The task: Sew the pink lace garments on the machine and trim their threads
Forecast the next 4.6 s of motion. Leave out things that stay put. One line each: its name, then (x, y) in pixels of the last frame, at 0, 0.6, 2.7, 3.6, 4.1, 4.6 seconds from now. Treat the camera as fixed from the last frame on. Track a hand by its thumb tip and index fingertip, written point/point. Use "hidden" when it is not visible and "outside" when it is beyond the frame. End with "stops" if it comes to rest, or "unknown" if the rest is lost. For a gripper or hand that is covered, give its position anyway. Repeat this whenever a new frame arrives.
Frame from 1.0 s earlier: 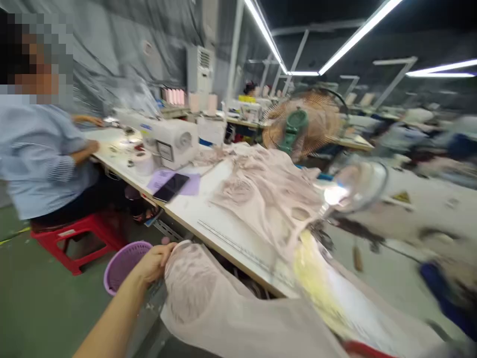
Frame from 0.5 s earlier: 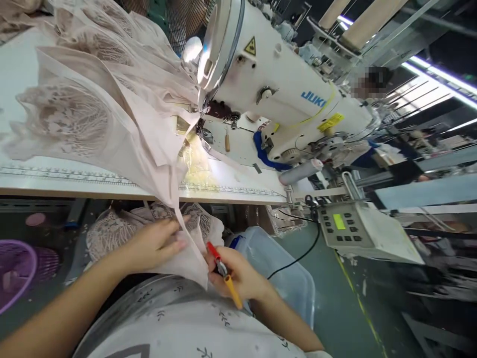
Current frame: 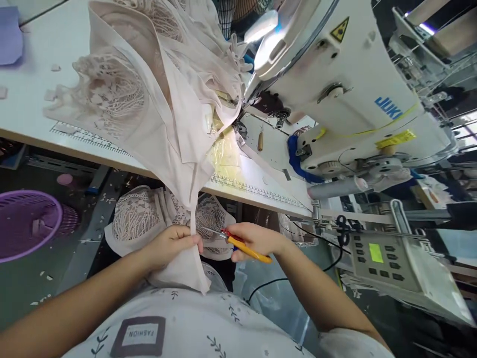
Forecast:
scissors with red and yellow handles: (233, 240) (226, 232) (244, 241) (241, 243) (258, 255) (256, 251)
pink lace garment: (168, 254) (166, 253) (215, 237) (206, 238) (218, 239) (229, 236)
left hand: (204, 239)/(201, 253) (202, 242)/(195, 255) (208, 220)/(213, 230) (211, 222)/(206, 229) (219, 223)/(208, 232) (227, 229)/(236, 209)
right hand: (230, 266)/(238, 244) (217, 254)/(236, 234) (232, 241)/(230, 235) (224, 251)/(229, 243) (240, 249)/(253, 257) (244, 248)/(260, 253)

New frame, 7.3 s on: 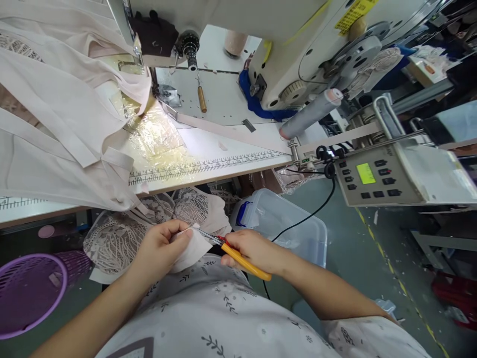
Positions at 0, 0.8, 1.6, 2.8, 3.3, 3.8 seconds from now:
scissors with red and yellow handles: (227, 248) (215, 248) (219, 248) (344, 199) (374, 204) (231, 217)
pink lace garment: (186, 251) (186, 258) (188, 254) (187, 266) (108, 327) (168, 229)
left hand: (194, 231)/(190, 244) (180, 237)/(177, 238) (183, 231)/(178, 236) (143, 250)/(147, 221) unknown
right hand: (214, 263)/(238, 252) (205, 278)/(221, 247) (207, 269)/(228, 253) (253, 243)/(262, 226) (299, 215)/(310, 211) (225, 219)/(228, 215)

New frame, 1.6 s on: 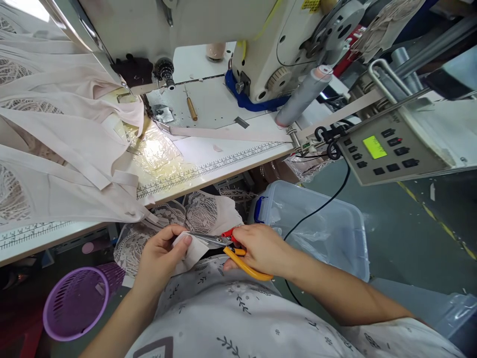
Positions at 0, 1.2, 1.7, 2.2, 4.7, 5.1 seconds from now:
scissors with red and yellow handles: (230, 247) (304, 185) (362, 183) (241, 216) (110, 162) (214, 241)
pink lace garment: (188, 254) (173, 261) (113, 309) (179, 235) (153, 256) hidden
pink lace garment: (45, 191) (45, 191) (45, 191) (45, 191) outside (145, 268)
left hand: (190, 234)/(187, 240) (161, 255)/(159, 229) unknown
right hand: (220, 268)/(239, 251) (231, 237)/(241, 220) (289, 205)/(302, 199) (236, 218)/(238, 214) (116, 177)/(110, 171) (204, 264)/(211, 253)

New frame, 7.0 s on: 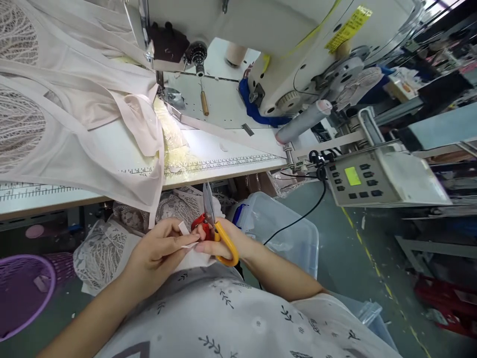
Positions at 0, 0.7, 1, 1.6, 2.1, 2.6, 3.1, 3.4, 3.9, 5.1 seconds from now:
scissors with red and yellow handles: (212, 227) (220, 234) (216, 231) (221, 238) (254, 243) (232, 228) (217, 239) (207, 234) (210, 228) (213, 245)
pink lace garment: (186, 259) (189, 240) (187, 237) (173, 252) (188, 266) (188, 244) (199, 253) (176, 249) (178, 237) (179, 251)
left hand: (184, 244)/(204, 241) (185, 230)/(182, 237) (186, 232)/(182, 234) (165, 244)/(165, 257) (162, 255)/(161, 256) (168, 243)/(164, 244) (199, 258)/(195, 256) (168, 245)/(170, 252) (170, 234)/(168, 244) (168, 248)/(169, 253)
right hand: (193, 259)/(203, 240) (197, 236)/(211, 234) (196, 233)/(207, 231) (201, 249)/(212, 240) (224, 248)/(234, 241) (213, 228)/(222, 227) (198, 247)/(199, 246) (184, 248)/(187, 238) (183, 240)/(196, 228) (190, 252)/(201, 249)

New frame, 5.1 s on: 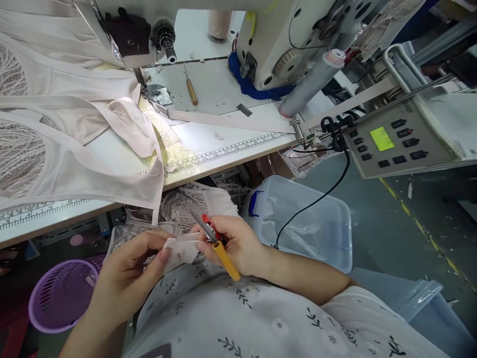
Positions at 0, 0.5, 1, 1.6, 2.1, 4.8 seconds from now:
scissors with red and yellow handles: (215, 242) (224, 236) (230, 240) (233, 234) (216, 234) (235, 249)
pink lace garment: (181, 252) (191, 259) (193, 254) (195, 252) (193, 248) hidden
pink lace garment: (52, 164) (52, 164) (52, 164) (52, 164) (52, 164) (161, 259)
left hand: (170, 249)/(173, 254) (186, 250)/(187, 262) (190, 243)/(183, 257) (190, 236)/(183, 252) (187, 234)/(188, 245) (149, 241)/(162, 230)
right hand: (191, 252)/(205, 247) (212, 266)/(225, 246) (232, 278)/(244, 243) (227, 258)/(247, 233) (200, 249)/(219, 235) (217, 265)/(228, 258)

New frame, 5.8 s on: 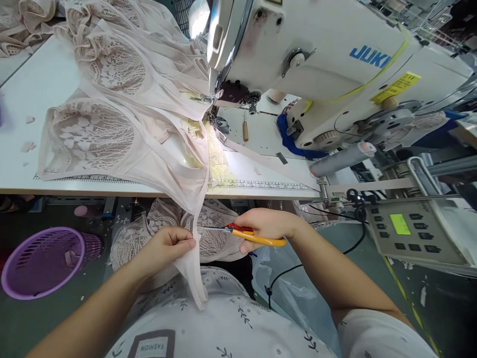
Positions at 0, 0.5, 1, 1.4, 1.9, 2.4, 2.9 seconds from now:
scissors with red and yellow handles: (238, 233) (227, 232) (241, 232) (247, 250) (258, 239) (255, 247) (263, 243)
pink lace garment: (175, 264) (175, 263) (210, 240) (221, 245) (222, 241) stops
left hand: (200, 243)/(188, 255) (197, 245)/(190, 257) (211, 232)/(215, 236) (219, 231)/(217, 240) (214, 231)/(211, 217) (216, 225)/(217, 232) (213, 226)/(213, 233)
right hand: (235, 256)/(247, 236) (225, 259)/(238, 234) (234, 258)/(232, 239) (242, 247)/(246, 246) (237, 241)/(245, 243) (244, 239)/(245, 245) (242, 240)/(248, 239)

